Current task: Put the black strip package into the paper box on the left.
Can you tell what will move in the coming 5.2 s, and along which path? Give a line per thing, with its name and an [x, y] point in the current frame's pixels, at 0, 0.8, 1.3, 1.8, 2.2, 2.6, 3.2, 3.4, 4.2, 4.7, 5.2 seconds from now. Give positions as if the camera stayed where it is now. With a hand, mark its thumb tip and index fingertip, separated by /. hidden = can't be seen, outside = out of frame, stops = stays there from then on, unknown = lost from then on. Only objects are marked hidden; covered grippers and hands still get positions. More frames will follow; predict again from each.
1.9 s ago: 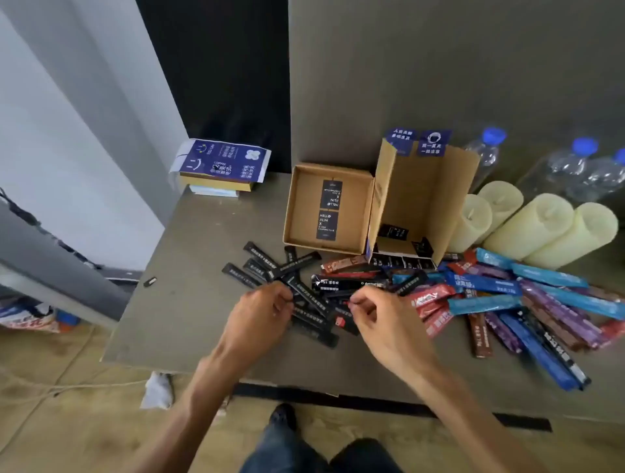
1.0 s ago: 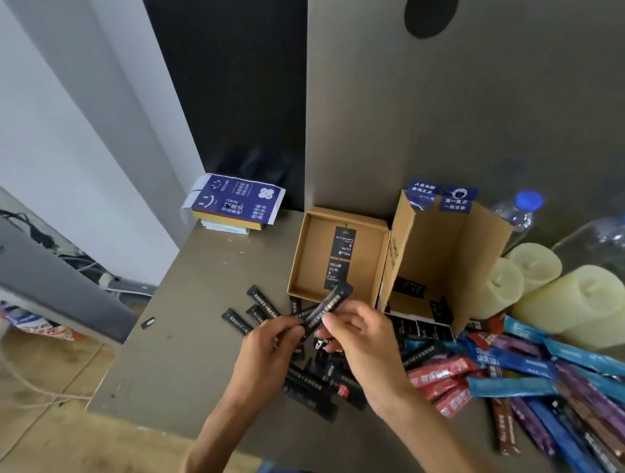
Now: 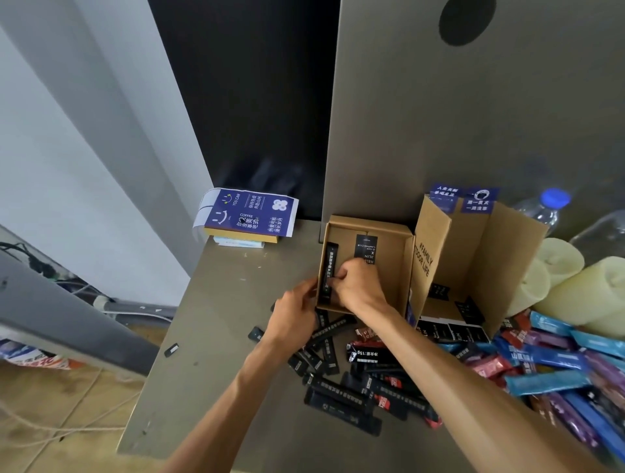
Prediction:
black strip packet: [332, 328] [335, 332] [359, 317] [347, 267] [341, 272] stops
black strip packet: [327, 344] [327, 344] [327, 344] [327, 344] [327, 344] [327, 344] [327, 344] [325, 340] [346, 286] [351, 274] [352, 273]
left hand: [306, 301]/[328, 278] [319, 335]/[319, 330] [336, 341]/[338, 345] [313, 295]/[319, 276] [312, 299]/[323, 272] [312, 298]/[323, 273] [303, 358]/[306, 338] [296, 359]/[299, 338] [316, 275]/[320, 272] [334, 281]/[320, 265] [335, 280]/[320, 265]
right hand: [330, 280]/[333, 282] [377, 336]/[374, 337] [358, 321]/[357, 327] [350, 271]/[350, 279] [343, 275]/[346, 281] [341, 277]/[345, 282] [345, 353]/[345, 361] [324, 343]/[332, 345] [352, 299]/[352, 303] [359, 282]/[355, 282] [354, 279]/[355, 281]

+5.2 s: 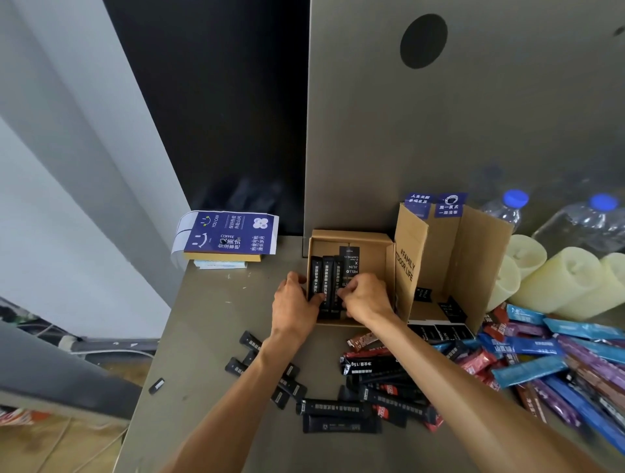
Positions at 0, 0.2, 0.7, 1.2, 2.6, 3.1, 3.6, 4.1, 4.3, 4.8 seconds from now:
black strip packet: [264, 350] [264, 350] [250, 365] [257, 353] [384, 287] stops
black strip packet: hidden hidden hidden hidden hidden hidden [391, 374] [400, 377] [427, 356] [417, 330]
left hand: [322, 294]/[306, 280] [319, 299]/[302, 284] [240, 349]/[245, 341] [238, 350]/[244, 332] [368, 298]/[377, 271] [364, 307]/[378, 264] [354, 358]/[355, 358] [379, 386]/[383, 376] [355, 371]/[362, 366] [397, 345]/[406, 342]
right hand: [340, 291]/[342, 293] [341, 289]/[343, 292] [280, 365]/[287, 363] [286, 360]/[290, 365] [404, 319]/[393, 323] [403, 320]/[397, 326] [445, 365]/[444, 359] [420, 368]/[417, 374] [462, 345]/[454, 348] [427, 304]/[420, 311]

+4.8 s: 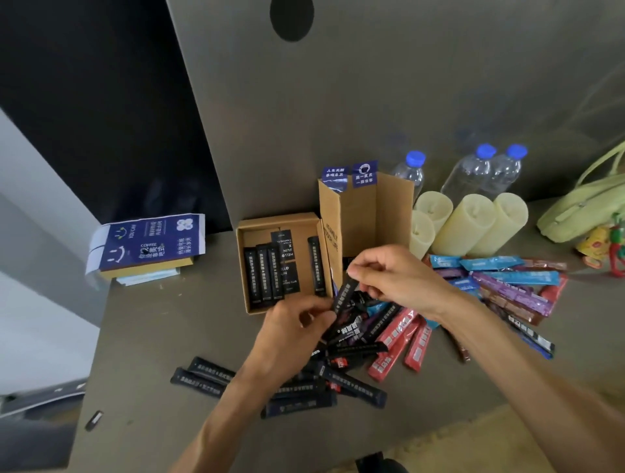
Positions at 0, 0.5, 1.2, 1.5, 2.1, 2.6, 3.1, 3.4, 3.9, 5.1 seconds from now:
black strip packet: [345, 295] [307, 262] stops
black strip packet: [356, 349] [356, 349] [356, 349] [356, 349] [356, 349] [363, 337] [354, 313] [336, 310] [287, 270] [283, 270]
left hand: [330, 313]/[337, 308] [302, 268]/[304, 267] [299, 286]/[302, 245] [299, 284]/[304, 244] [311, 346]/[311, 340] [348, 351]/[348, 340] [347, 339]/[344, 339] [327, 331]/[328, 335] [277, 312]/[274, 288] [270, 309]/[274, 286]
right hand: [350, 269]/[345, 276] [339, 279]/[335, 289] [337, 280]/[339, 295] [337, 280]/[341, 296] [388, 334]/[386, 330] [383, 336]/[378, 330] [370, 299]/[371, 283] [341, 294]/[339, 293] [293, 252]/[295, 255] [287, 256]/[290, 255]

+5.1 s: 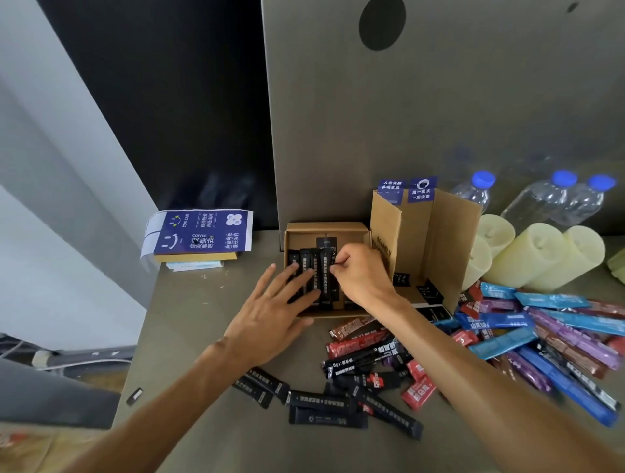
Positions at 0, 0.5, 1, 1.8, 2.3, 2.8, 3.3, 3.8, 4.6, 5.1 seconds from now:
black strip packet: [266, 381] [251, 374] [246, 356] [328, 271] [343, 271] stops
black strip packet: [386, 410] [386, 410] [386, 410] [386, 410] [386, 410] [386, 410] [386, 410] [386, 410] [403, 398] [334, 302]
left hand: [311, 317]/[316, 293] [235, 378]/[235, 352] [220, 349]/[223, 342] [324, 261]/[320, 242] [340, 258]/[343, 233] [346, 271]/[343, 240] [342, 286]/[341, 246] [345, 298]/[342, 270] [373, 397]/[374, 385] [286, 341]/[295, 324]
right hand: [331, 264]/[334, 264] [280, 384]/[287, 377] [273, 373]/[280, 369] [367, 313]/[389, 288] [371, 306]/[376, 297] [373, 304]/[375, 296] [374, 304]/[376, 296] [376, 318]/[385, 294] [417, 408]/[420, 405] [335, 302]/[335, 305]

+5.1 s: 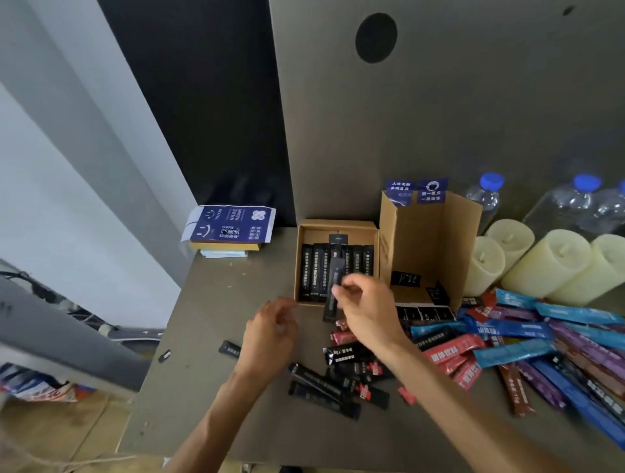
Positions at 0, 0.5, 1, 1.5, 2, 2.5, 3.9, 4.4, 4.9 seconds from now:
black strip packet: [333, 290] [305, 270] stops
black strip packet: [236, 351] [236, 351] [236, 351] [236, 351] [256, 364] [283, 319] [357, 263] [358, 263] [356, 271]
left hand: [289, 322]/[299, 307] [281, 302]/[292, 288] [285, 298]/[297, 286] [252, 328]/[265, 312] [248, 364]/[254, 356] [286, 319]/[286, 326] [356, 279]/[362, 276] [360, 286]/[365, 272] [346, 286]/[351, 278]
right hand: [334, 289]/[334, 292] [304, 265]/[306, 263] [307, 269]/[310, 271] [310, 304]/[309, 305] [271, 364]/[275, 352] [305, 340]/[301, 349] [380, 300]/[375, 293] [379, 299]/[376, 290] [381, 299]/[378, 288]

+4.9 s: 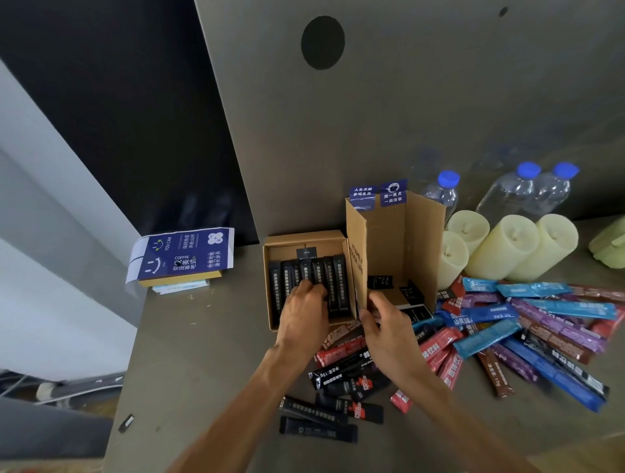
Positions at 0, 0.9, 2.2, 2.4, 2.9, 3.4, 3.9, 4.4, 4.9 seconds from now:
black strip packet: [313, 412] [313, 410] [291, 287] [289, 288] stops
black strip packet: [318, 430] [318, 430] [318, 430] [318, 430] [318, 430] [318, 430] [318, 430] [328, 409] [321, 382]
left hand: [322, 302]/[326, 292] [289, 407]/[296, 389] [277, 305]/[267, 287] [277, 305]/[266, 290] [285, 306]/[267, 289] [277, 330]/[268, 319] [313, 417]/[318, 410] [309, 418]/[311, 414] [292, 395]/[287, 381]
right hand: [361, 311]/[356, 300] [348, 415]/[347, 415] [294, 287]/[294, 283] [296, 289]/[295, 282] [291, 289]/[292, 293] [332, 321]/[331, 319] [375, 417]/[374, 423] [351, 414]/[345, 418] [354, 388]/[351, 371]

